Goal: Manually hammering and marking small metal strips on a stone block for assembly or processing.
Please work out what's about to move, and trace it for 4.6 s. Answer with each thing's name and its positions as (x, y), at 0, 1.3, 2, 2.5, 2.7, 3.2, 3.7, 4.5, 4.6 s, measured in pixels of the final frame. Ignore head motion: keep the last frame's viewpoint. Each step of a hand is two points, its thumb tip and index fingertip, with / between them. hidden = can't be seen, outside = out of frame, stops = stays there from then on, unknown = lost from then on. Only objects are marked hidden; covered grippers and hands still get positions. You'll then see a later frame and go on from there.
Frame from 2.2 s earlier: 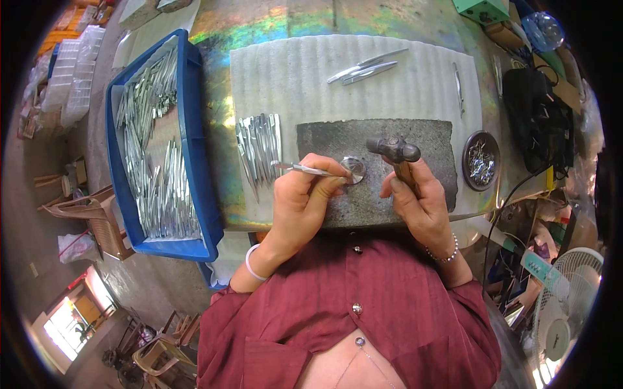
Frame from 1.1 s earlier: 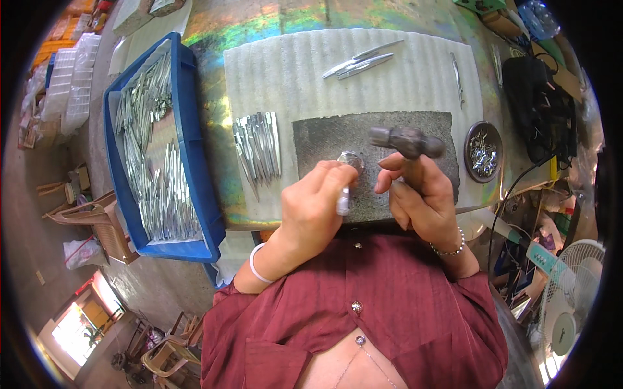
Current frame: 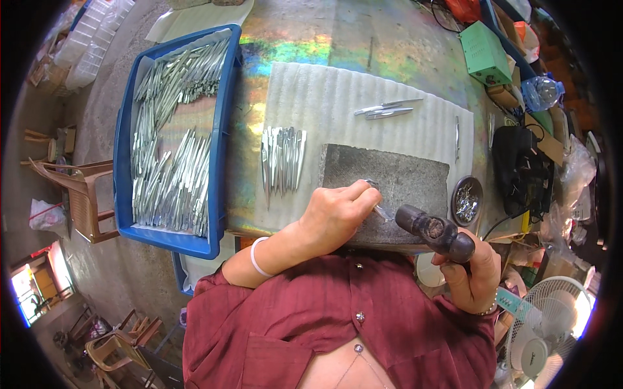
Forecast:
ball-peen hammer with wooden handle: (443, 239) (440, 194) (415, 173) stops
silver metal tweezer strip: (380, 209) (329, 160) (339, 163) (375, 176) (392, 196) (392, 206) (392, 216) (393, 227) (395, 228)
silver metal tweezer strip with pin: (458, 137) (458, 137) (458, 131) (452, 187) (415, 205) (414, 202) (412, 202) (399, 223) (401, 226)
left hand: (364, 207)/(370, 201) (349, 172)/(359, 180) (357, 183)/(356, 154) (375, 200)/(384, 179) (385, 211)/(397, 189) (384, 221)/(391, 208) (391, 224)/(395, 215) (412, 216)/(400, 216) (414, 219)/(402, 219)
right hand: (441, 268)/(447, 232) (444, 221)/(449, 189) (455, 134)/(461, 126) (456, 175)/(449, 176) (413, 201)/(409, 195) (398, 211)/(406, 197) (397, 211)/(402, 203) (414, 179)/(415, 195) (417, 183)/(417, 198)

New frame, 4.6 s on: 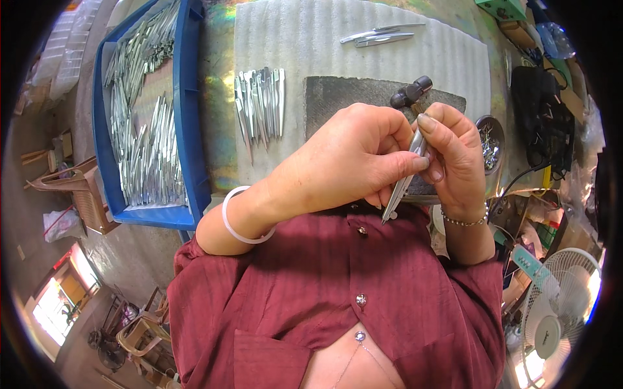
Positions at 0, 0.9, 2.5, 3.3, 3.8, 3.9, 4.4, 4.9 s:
silver metal tweezer strip: (401, 177) (415, 164) (360, 178) (358, 174) (357, 171) (358, 172) (360, 173) (285, 146)
silver metal tweezer strip with pin: (409, 173) (443, 163) (472, 70) stops
left hand: (426, 164)/(410, 164) (431, 155)/(422, 150) (362, 190)/(359, 184) (361, 186)/(361, 177) (359, 185)/(359, 175) (360, 185)/(359, 175) (361, 183)/(363, 175) (255, 132)/(271, 120)
right hand: (427, 116)/(428, 137) (470, 102)/(461, 123) (360, 154)/(357, 151) (352, 144)/(354, 138) (350, 142)/(353, 138) (350, 142)/(353, 138) (355, 142)/(357, 138) (338, 189)/(334, 161)

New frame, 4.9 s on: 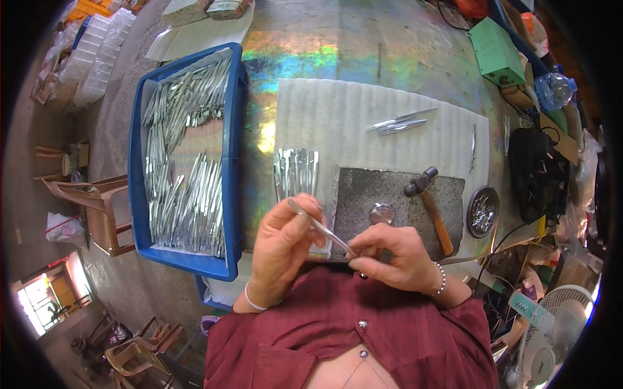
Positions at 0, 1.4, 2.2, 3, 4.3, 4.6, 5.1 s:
ball-peen hammer with wooden handle: (430, 206) (430, 206) (430, 206) (427, 205) (488, 203) (488, 198) (504, 207)
silver metal tweezer strip: (415, 114) (415, 114) (415, 114) (415, 114) (421, 106) (360, 215) (348, 216)
left hand: (301, 216)/(313, 207) (276, 220)/(273, 215) outside outside/(421, 385) (397, 110)/(393, 105) (355, 213)/(357, 209) (354, 221)/(357, 216)
right hand: (359, 261)/(357, 241) (406, 241)/(408, 231) (408, 250)/(409, 239) (437, 235)/(443, 224) (482, 212)/(487, 211) (483, 206)/(484, 209) (494, 207)/(493, 207)

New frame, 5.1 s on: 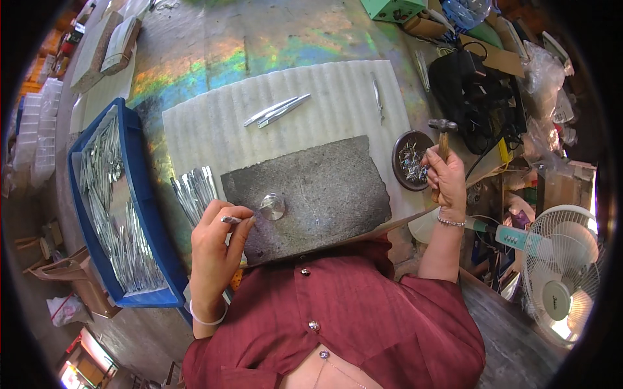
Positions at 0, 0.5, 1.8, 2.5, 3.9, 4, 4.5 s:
ball-peen hammer with wooden handle: (443, 148) (420, 151) (311, 194) (322, 193) (313, 244) (302, 254) (265, 233)
silver metal tweezer strip: (237, 220) (221, 225) (241, 214) (244, 219) hidden hidden (308, 221)
left hand: (249, 222)/(248, 217) (250, 229)/(253, 225) (238, 216)/(250, 213) (268, 216)/(269, 212) (284, 230)/(284, 215) (286, 229)/(287, 215) (282, 224)/(283, 214)
right hand: (431, 151)/(430, 152) (412, 161)/(409, 164) (298, 221)/(300, 191) (315, 215)/(315, 201) (292, 250)/(287, 236) (287, 254)/(280, 240) (292, 252)/(280, 223)

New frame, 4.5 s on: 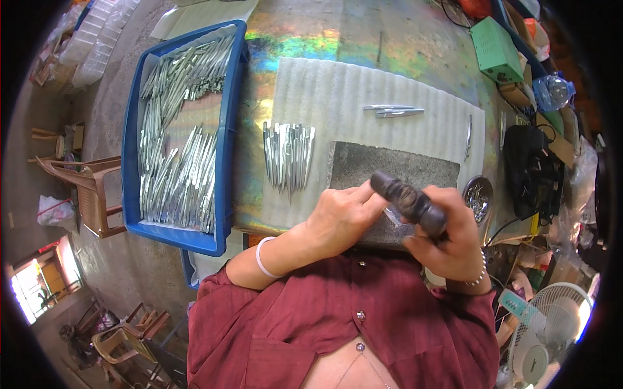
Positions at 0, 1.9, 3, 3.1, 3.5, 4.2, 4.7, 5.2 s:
ball-peen hammer with wooden handle: (414, 207) (423, 244) (426, 189) (419, 175) stops
silver metal tweezer strip: (393, 216) hidden (350, 151) (353, 150) (362, 148) (368, 178) (399, 199) (401, 207)
silver metal tweezer strip with pin: (468, 137) (468, 137) (468, 137) (468, 137) (471, 123) (483, 161) (421, 194) (421, 200)
left hand: (374, 210)/(382, 201) (373, 205)/(376, 199) (367, 164)/(375, 175) (371, 166)/(377, 174) (378, 164)/(375, 153) (375, 194)/(384, 182) (394, 208)/(397, 195) (396, 218)/(399, 205)
right hand: (406, 234)/(414, 205) (443, 270)/(443, 246) (430, 213)/(436, 185) (442, 199)/(447, 175) (468, 124)/(475, 112) (484, 135)/(480, 140) (413, 200)/(413, 189) (405, 211)/(412, 200)

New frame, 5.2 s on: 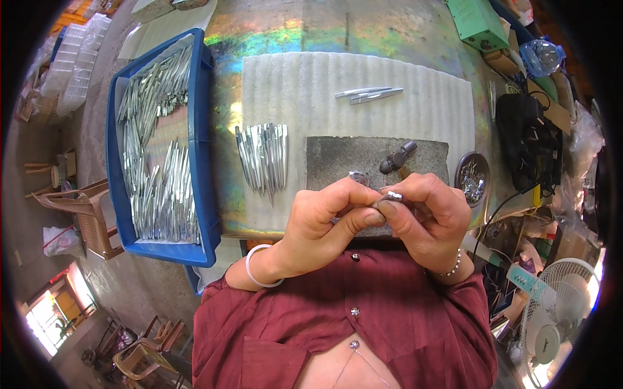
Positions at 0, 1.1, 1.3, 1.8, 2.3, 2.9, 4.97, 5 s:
silver metal tweezer strip: (380, 202) (376, 228) (387, 243) (397, 239) (345, 177) (376, 200) (359, 226) (359, 226)
silver metal tweezer strip with pin: (393, 197) (382, 224) (394, 237) (404, 233) (463, 119) (453, 102) stops
left hand: (376, 214)/(378, 200) (397, 210)/(386, 210) (410, 225)/(397, 223) (420, 215)/(407, 219) (349, 179)/(348, 174) (343, 210)/(341, 207) (358, 239)/(368, 216) (358, 238)/(368, 215)
right hand: (383, 207)/(389, 194) (399, 172)/(404, 187) (415, 184)/(418, 199) (424, 184)/(426, 199) (467, 90)/(466, 95) (382, 204)/(374, 190) (356, 202)/(351, 203) (356, 201)/(352, 203)

